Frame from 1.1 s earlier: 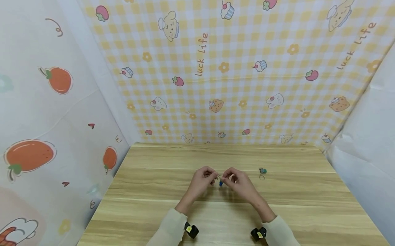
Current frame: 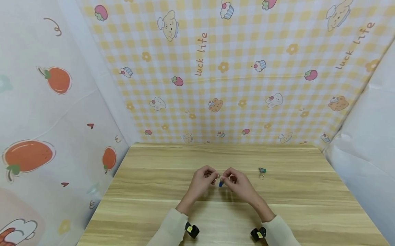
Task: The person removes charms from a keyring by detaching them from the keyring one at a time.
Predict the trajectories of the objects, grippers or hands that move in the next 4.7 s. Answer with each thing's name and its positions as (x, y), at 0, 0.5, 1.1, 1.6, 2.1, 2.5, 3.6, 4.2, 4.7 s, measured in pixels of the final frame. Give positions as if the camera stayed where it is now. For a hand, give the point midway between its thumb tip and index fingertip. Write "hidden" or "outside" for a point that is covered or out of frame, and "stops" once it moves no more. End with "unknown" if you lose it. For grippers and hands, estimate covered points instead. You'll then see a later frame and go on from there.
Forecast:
blue charm with ring: (221, 183) (221, 185) (219, 182) (220, 182) (223, 181) (224, 182) (227, 183) (251, 169) (254, 164)
small metal key: (217, 178) (218, 179) (217, 179) (218, 179) (218, 179) (215, 177) (215, 182) (213, 180) (205, 165)
left hand: (216, 175) (218, 177) (217, 175) (218, 176) (218, 176) (213, 173) (214, 174) (212, 172) (205, 160)
right hand: (220, 180) (220, 181) (220, 183) (220, 182) (220, 182) (220, 182) (228, 179) (251, 166) (256, 160)

